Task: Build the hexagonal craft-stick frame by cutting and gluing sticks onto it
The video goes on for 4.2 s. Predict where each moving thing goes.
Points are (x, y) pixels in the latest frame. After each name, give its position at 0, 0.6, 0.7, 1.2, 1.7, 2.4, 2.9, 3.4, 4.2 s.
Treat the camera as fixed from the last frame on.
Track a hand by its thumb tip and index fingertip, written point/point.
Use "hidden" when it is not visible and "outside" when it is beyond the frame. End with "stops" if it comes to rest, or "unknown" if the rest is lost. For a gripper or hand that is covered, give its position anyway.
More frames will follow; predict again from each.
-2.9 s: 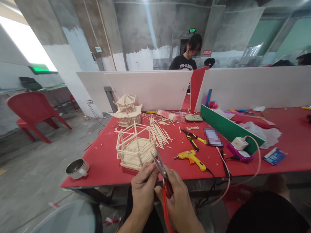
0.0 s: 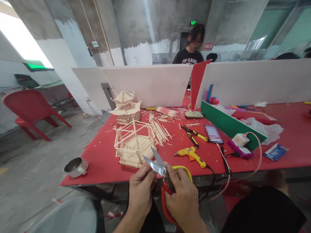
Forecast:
scissors with red and yellow handles: (166, 175) (164, 176) (165, 174) (165, 175) (165, 175) (165, 175) (172, 133) (168, 132) (168, 132)
thin wooden craft stick: (154, 176) (154, 174) (154, 174) (154, 174) (155, 172) (154, 172) (137, 183) (135, 171) (135, 159)
left hand: (158, 169)/(157, 166) (157, 169)/(155, 165) (158, 168)/(156, 165) (157, 168)/(155, 167) (156, 167)/(154, 163) (156, 167)/(155, 163) (138, 155)/(141, 154) (133, 144)/(136, 146) (127, 137)/(133, 136)
right hand: (169, 183)/(166, 163) (170, 182)/(166, 162) (169, 181)/(166, 161) (169, 185)/(165, 163) (170, 181)/(164, 163) (172, 178)/(165, 161) (172, 131)/(175, 131) (133, 189)/(130, 201) (130, 158)/(130, 168)

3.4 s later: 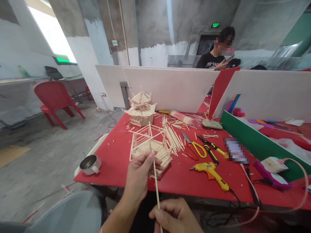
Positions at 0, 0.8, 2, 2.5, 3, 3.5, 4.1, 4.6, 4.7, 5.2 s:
thin wooden craft stick: (156, 184) (154, 168) stops
left hand: (157, 154)/(158, 155) (146, 141)/(152, 141) (150, 144)/(154, 143) stops
right hand: (156, 208)/(148, 218) (152, 169)/(148, 178) (152, 169)/(148, 179) (154, 169)/(149, 176) (154, 168)/(149, 175) (155, 162)/(149, 167) (157, 167)/(150, 172) stops

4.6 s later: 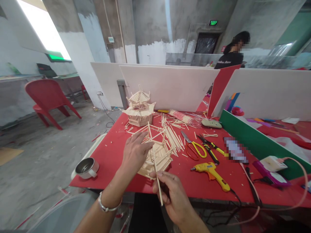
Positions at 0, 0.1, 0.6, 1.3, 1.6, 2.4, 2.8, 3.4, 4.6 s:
thin wooden craft stick: (157, 173) (157, 173) (157, 173) (157, 173) (157, 173) (178, 180) (201, 187) (196, 165) (192, 176)
black and yellow pliers: (209, 146) (209, 146) (209, 146) (209, 146) (209, 146) (209, 146) (209, 146) (208, 144) (199, 188)
left hand: (150, 146)/(154, 144) (150, 145)/(154, 144) (150, 145)/(154, 144) (150, 145)/(154, 144) (150, 145)/(154, 144) (176, 182)/(176, 184) (195, 188)/(198, 193) (200, 170)/(193, 170) (198, 180)/(197, 182)
right hand: (158, 172)/(151, 176) (157, 172)/(150, 176) (158, 172)/(151, 177) (158, 173)/(151, 178) (158, 173)/(151, 178) (180, 185)/(183, 197) (210, 184)/(204, 182) (210, 154)/(216, 150) (214, 226)/(200, 178)

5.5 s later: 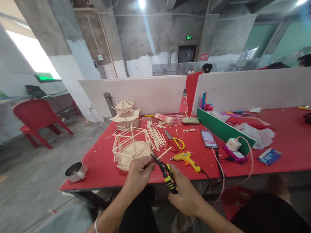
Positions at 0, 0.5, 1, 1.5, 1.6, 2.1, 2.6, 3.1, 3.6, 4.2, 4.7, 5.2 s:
thin wooden craft stick: (154, 161) (150, 160) (145, 157) (135, 155) (135, 155) (151, 158) (152, 163) (120, 161) stops
black and yellow pliers: (166, 173) (169, 176) (191, 139) (189, 138) (191, 142) stops
yellow hot glue gun: (186, 158) (186, 158) (186, 158) (186, 158) (186, 158) (186, 158) (185, 157) (188, 155) (153, 131) (147, 130) stops
left hand: (155, 162)/(154, 172) (154, 159)/(153, 167) (149, 159)/(150, 161) (127, 158)/(137, 155) (128, 159)/(137, 155) (145, 173)/(153, 169) (154, 168)/(153, 166) (122, 158)/(119, 168) (123, 156)/(120, 165) stops
right hand: (174, 194)/(166, 169) (177, 201)/(166, 185) (193, 151)/(192, 148) (185, 140)/(186, 135) (176, 141)/(176, 140) (149, 153)/(150, 159) (178, 160)/(185, 157) (182, 159)/(189, 160) (151, 138)/(156, 131) (148, 135)/(150, 129) stops

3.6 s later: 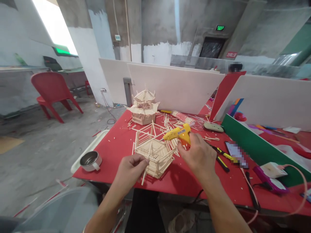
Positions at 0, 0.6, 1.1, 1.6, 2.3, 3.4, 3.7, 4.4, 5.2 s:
thin wooden craft stick: (146, 164) (145, 162) (145, 162) (145, 162) (146, 164) (147, 163) (147, 163) (155, 158) (149, 151)
yellow hot glue gun: (182, 133) (174, 130) (174, 130) (177, 130) (185, 154) (186, 153) (208, 170) (211, 169) (211, 169)
left hand: (151, 160)/(146, 169) (149, 158)/(145, 167) (149, 158)/(146, 167) (149, 158)/(146, 167) (150, 160)/(145, 171) (150, 160)/(144, 171) (150, 158)/(146, 167) (159, 154)/(153, 163) (147, 153)/(150, 153)
right hand: (182, 142)/(189, 135) (177, 137)/(180, 130) (177, 137)/(180, 131) (178, 138)/(183, 132) (187, 161)/(191, 154) (182, 162)/(190, 157) (204, 176)/(210, 175) (158, 147)/(160, 155) (160, 145)/(163, 151)

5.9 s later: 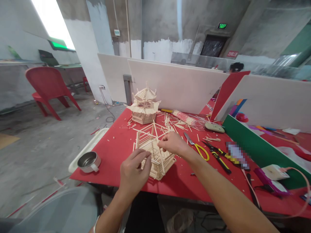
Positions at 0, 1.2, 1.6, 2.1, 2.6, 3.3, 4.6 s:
thin wooden craft stick: (151, 153) (151, 154) (151, 154) (152, 154) (158, 154) stops
left hand: (149, 158)/(152, 157) (149, 161)/(152, 159) (149, 162)/(152, 160) (149, 161)/(152, 160) (155, 178)/(164, 173) (159, 176)/(165, 173) (159, 176)/(165, 173)

